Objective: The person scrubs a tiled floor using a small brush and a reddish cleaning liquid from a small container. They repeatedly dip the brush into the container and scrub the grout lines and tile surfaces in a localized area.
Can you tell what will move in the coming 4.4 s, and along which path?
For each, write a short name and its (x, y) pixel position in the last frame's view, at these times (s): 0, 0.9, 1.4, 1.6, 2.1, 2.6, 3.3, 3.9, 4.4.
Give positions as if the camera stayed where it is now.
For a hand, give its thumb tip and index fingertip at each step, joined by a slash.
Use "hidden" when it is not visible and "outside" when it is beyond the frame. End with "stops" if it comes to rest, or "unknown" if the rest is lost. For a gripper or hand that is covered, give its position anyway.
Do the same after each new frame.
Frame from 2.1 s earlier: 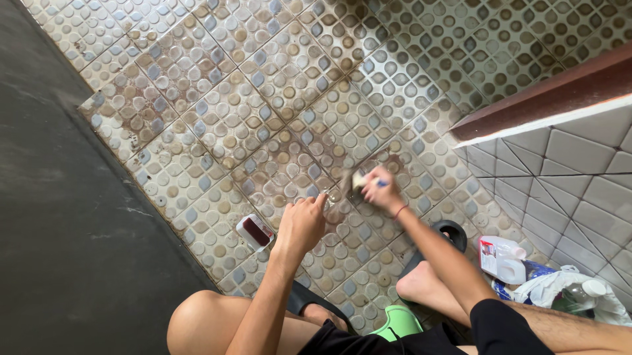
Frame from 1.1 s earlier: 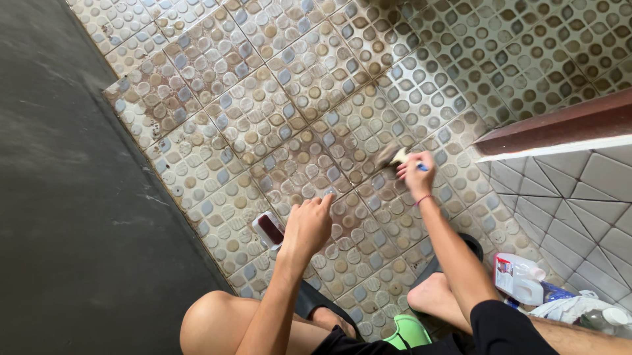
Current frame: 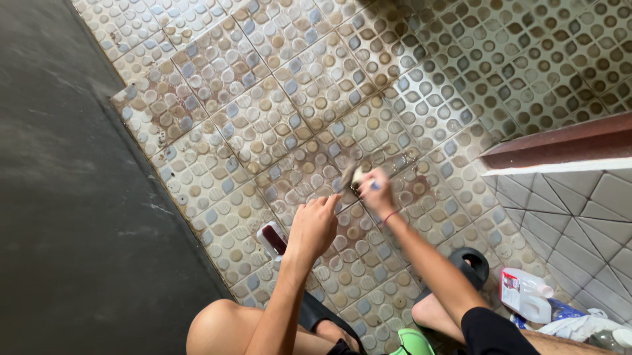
small paintbrush with blue-tipped handle: (361, 178) (365, 197) (340, 137) (348, 150) (359, 165) (354, 161) (355, 200) (292, 254) (283, 236)
left hand: (332, 216)/(337, 196) (330, 203)/(333, 184) (327, 201)/(332, 180) (328, 201)/(331, 182) (326, 205)/(329, 186) (326, 206)/(330, 186) (278, 226)/(272, 205) (239, 255)/(228, 233) (234, 258)/(222, 237)
right hand: (365, 178)/(365, 178) (363, 197)/(368, 196) (338, 139)/(342, 136) (346, 151)/(350, 150) (357, 167)/(364, 167) (353, 165)/(357, 165) (356, 199)/(361, 198) (293, 256)/(294, 250) (280, 236)/(283, 232)

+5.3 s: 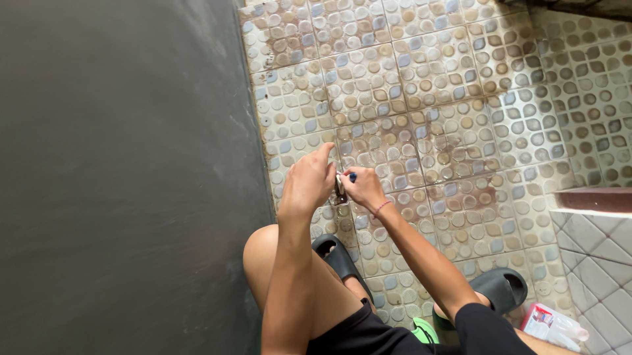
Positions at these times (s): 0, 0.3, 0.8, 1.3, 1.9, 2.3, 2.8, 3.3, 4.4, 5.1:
small paintbrush with blue-tipped handle: (343, 181) (384, 182) (445, 141) (429, 138) (444, 163) (439, 159) (422, 140) (402, 167) (337, 187) (393, 153)
left hand: (333, 164)/(329, 146) (360, 161)/(362, 143) (407, 169)/(420, 155) (396, 168)/(407, 152) (397, 168)/(407, 151) (397, 167)/(408, 152) (375, 162)/(378, 154) (338, 152)/(339, 141) (328, 157)/(329, 140) (342, 152)/(344, 138)
right hand: (340, 175)/(343, 175) (388, 175)/(386, 177) (448, 139)/(448, 137) (426, 133)/(428, 134) (443, 160)/(445, 161) (437, 156)/(439, 156) (420, 139)/(423, 139) (406, 164)/(404, 164) (334, 182)/(341, 186) (394, 141)/(397, 146)

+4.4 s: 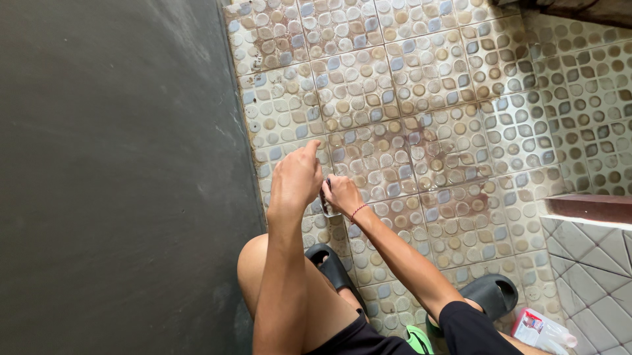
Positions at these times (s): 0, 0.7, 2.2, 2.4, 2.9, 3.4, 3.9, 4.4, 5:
small paintbrush with blue-tipped handle: (326, 187) (382, 153) (400, 129) (345, 147) (395, 130) (350, 140) (424, 131) (338, 142) (384, 133)
left hand: (315, 159)/(316, 142) (329, 154)/(332, 140) (333, 146)/(335, 132) (333, 147)/(334, 135) (330, 145)/(333, 132) (333, 145)/(336, 133) (333, 144)/(336, 131) (335, 148)/(335, 138) (320, 152)/(324, 134)
right hand: (323, 183)/(330, 186) (383, 141)/(386, 146) (396, 119)/(398, 124) (344, 143)/(345, 143) (401, 117)/(401, 125) (356, 130)/(357, 135) (439, 126)/(433, 128) (345, 138)/(341, 139) (389, 131)/(387, 130)

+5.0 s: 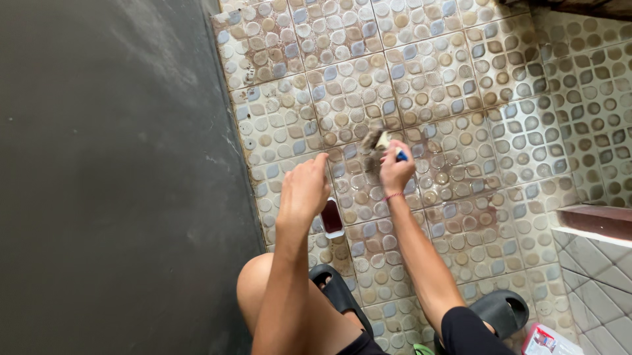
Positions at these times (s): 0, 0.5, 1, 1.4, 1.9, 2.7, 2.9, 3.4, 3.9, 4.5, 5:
small paintbrush with blue-tipped handle: (386, 145) (350, 217) (336, 224) (337, 224) (365, 195) (332, 170) (343, 192) (325, 163) (330, 178) (348, 200) (334, 145)
left hand: (319, 176)/(324, 155) (307, 186)/(311, 169) (307, 192)/(309, 174) (307, 191)/(310, 173) (307, 184)/(310, 166) (305, 176)/(308, 158) stops
right hand: (391, 143)/(389, 141) (357, 220)/(356, 215) (335, 227)/(336, 221) (337, 227)/(337, 222) (367, 194)/(366, 190) (332, 166)/(332, 165) (343, 195)/(343, 191) (323, 164)/(321, 160) (334, 184)/(328, 178) (350, 204)/(348, 199) (335, 140)/(335, 139)

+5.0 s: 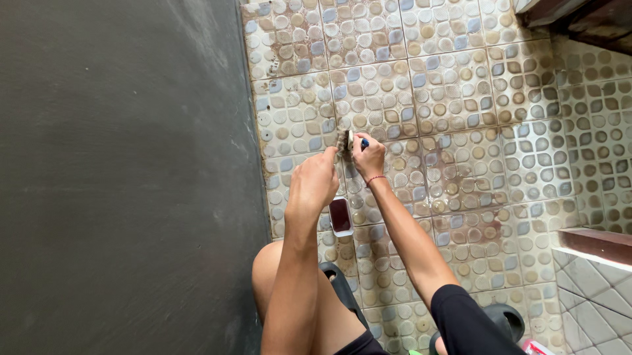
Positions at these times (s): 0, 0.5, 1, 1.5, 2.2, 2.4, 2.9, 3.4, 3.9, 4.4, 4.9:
small paintbrush with blue-tipped handle: (354, 142) (365, 204) (360, 161) (377, 206) (355, 225) (345, 220) (341, 213) (340, 215) (362, 211) (426, 214) (476, 241)
left hand: (330, 167)/(333, 150) (331, 167)/(335, 149) (331, 168)/(336, 151) (332, 174)/(337, 157) (332, 212)/(336, 192) (332, 222)/(335, 199) (331, 226)/(335, 203) (332, 227)/(337, 203) (358, 213)/(367, 194) (412, 211)/(426, 198) (424, 234)/(439, 226)
right hand: (355, 136)/(355, 136) (366, 206)/(366, 203) (360, 161)/(360, 158) (377, 210)/(377, 206) (359, 227)/(358, 221) (345, 221)/(346, 216) (341, 212)/(342, 209) (338, 215)/(339, 211) (362, 206)/(359, 205) (432, 212)/(429, 208) (482, 241)/(478, 236)

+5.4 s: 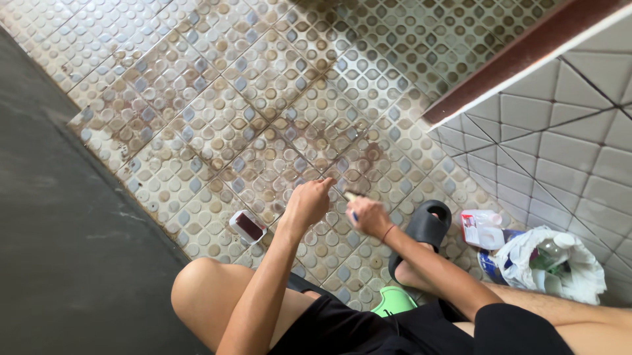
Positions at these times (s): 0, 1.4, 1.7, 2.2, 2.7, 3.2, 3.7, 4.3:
small paintbrush with blue-tipped handle: (353, 202) (378, 144) (374, 164) (359, 212) (392, 156) (340, 222) (392, 162) (346, 224)
left hand: (323, 194)/(333, 181) (315, 200)/(326, 187) (317, 200)/(327, 187) (321, 200)/(330, 187) (313, 203)/(324, 188) (314, 205)/(324, 189) (317, 203)/(327, 188) (323, 203)/(333, 190)
right hand: (349, 211)/(352, 208) (377, 153)/(376, 145) (378, 184)/(372, 172) (362, 227)/(360, 219) (391, 163)/(393, 160) (341, 230)/(341, 223) (394, 161)/(393, 160) (346, 232)/(346, 225)

